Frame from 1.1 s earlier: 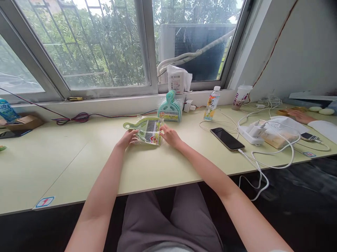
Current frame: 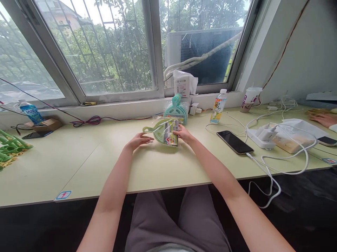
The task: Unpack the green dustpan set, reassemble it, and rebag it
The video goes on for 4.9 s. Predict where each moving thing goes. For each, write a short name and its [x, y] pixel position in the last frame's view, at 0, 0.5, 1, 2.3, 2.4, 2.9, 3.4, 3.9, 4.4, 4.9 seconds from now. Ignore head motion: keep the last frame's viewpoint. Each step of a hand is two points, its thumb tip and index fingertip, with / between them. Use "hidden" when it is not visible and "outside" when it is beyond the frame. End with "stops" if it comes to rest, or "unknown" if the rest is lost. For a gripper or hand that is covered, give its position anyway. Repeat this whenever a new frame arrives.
light green dustpan: [164, 132] [171, 130] [161, 136] [158, 137] [157, 141] [155, 141] [172, 146] [174, 141] stops
small green hand brush: [166, 131] [172, 130] [163, 135] [178, 132] [179, 139] [185, 143] [175, 146] [177, 140] stops
clear plastic bag: [157, 131] [135, 130] stops
colorful label card: [173, 132] [178, 130] [182, 126] [207, 133] stops
left hand: [150, 139]/[151, 133] [129, 135]/[120, 129] [155, 130]/[156, 131] [152, 131]/[154, 134] [149, 134]/[149, 137] [143, 135]/[144, 136] [163, 140]/[162, 143] [159, 140]/[164, 135] [158, 140]/[164, 140] [158, 141]/[163, 142]
right hand: [172, 132]/[174, 125] [178, 130]/[181, 125] [182, 124]/[180, 128] [176, 119]/[173, 127] [177, 124]/[177, 130] [181, 137]/[184, 136] [171, 138]/[173, 138] [171, 139]/[171, 138] stops

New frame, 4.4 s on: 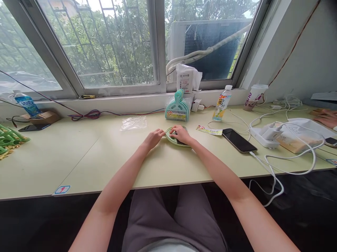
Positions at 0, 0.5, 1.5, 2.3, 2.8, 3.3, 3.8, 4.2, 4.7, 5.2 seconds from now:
light green dustpan: [175, 139] [176, 138] [174, 138] [162, 130] [168, 126] [163, 126] [161, 124] [165, 125] [166, 127] [165, 128]
small green hand brush: [177, 137] [178, 136] [175, 138] [163, 131] [170, 126] [165, 126] [163, 124] [166, 126] stops
colorful label card: [209, 130] [209, 130] [209, 130] [194, 129] [174, 125] [170, 125] [168, 125] [171, 126] stops
left hand: [159, 136]/[166, 136] [159, 137]/[165, 138] [169, 134]/[170, 132] [157, 129]/[156, 128] [164, 127]/[162, 127] [161, 130]/[158, 126] [162, 130]/[156, 125] [164, 132]/[159, 125] [148, 125]/[147, 120] [143, 129]/[142, 132]
right hand: [170, 136]/[170, 134] [171, 136]/[171, 135] [173, 126]/[175, 128] [185, 131]/[180, 128] [164, 134]/[159, 124] [164, 134]/[159, 123] [171, 127]/[173, 124] [173, 128]/[173, 125] stops

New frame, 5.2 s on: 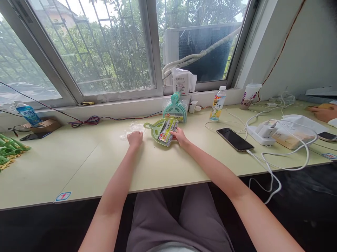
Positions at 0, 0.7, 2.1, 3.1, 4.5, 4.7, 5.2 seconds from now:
light green dustpan: [163, 131] [163, 133] [164, 125] [164, 121] stops
small green hand brush: [165, 130] [164, 132] [165, 126] [165, 123] stops
clear plastic bag: [133, 131] [138, 129] [149, 116] [158, 116] [161, 118] stops
left hand: [142, 132]/[141, 136] [139, 133]/[140, 124] [152, 128]/[148, 118] [161, 129]/[165, 126] [165, 131]/[163, 128] [166, 132]/[166, 127] [161, 128]/[162, 125]

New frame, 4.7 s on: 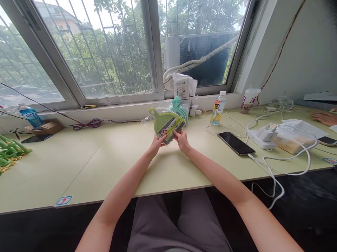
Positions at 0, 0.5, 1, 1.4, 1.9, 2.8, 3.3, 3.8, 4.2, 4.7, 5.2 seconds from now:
light green dustpan: [167, 125] [167, 125] [168, 126] [159, 131] [161, 130] [164, 134] [171, 125] [169, 124] [166, 127] [167, 129] [173, 122]
small green hand brush: [168, 126] [168, 126] [169, 127] [160, 131] [161, 130] [165, 133] [171, 126] [169, 126] [166, 129] [167, 130] [174, 124]
clear plastic bag: [164, 122] [165, 123] [167, 126] [159, 132] [160, 131] [164, 134] [170, 126] [168, 125] [166, 128] [167, 130] [173, 123]
colorful label card: [171, 128] [170, 128] [172, 129] [162, 134] [162, 134] [167, 137] [171, 130] [169, 129] [167, 133] [168, 134] [173, 128]
left hand: [168, 135]/[167, 131] [163, 132]/[164, 129] [166, 134]/[165, 131] [155, 136]/[156, 133] [155, 136]/[156, 133] [162, 142]/[163, 136] [164, 138]/[154, 122] [158, 133]/[158, 130] [156, 136]/[156, 133] [156, 136]/[155, 133] [156, 139]/[156, 137]
right hand: [173, 130]/[174, 129] [173, 130]/[174, 129] [173, 130]/[174, 130] [177, 129]/[176, 129] [173, 133]/[174, 132] [175, 133]/[177, 126] [179, 130]/[182, 128] [177, 130]/[182, 129] [175, 133]/[178, 128] [174, 137]/[176, 129] [181, 128]/[185, 125]

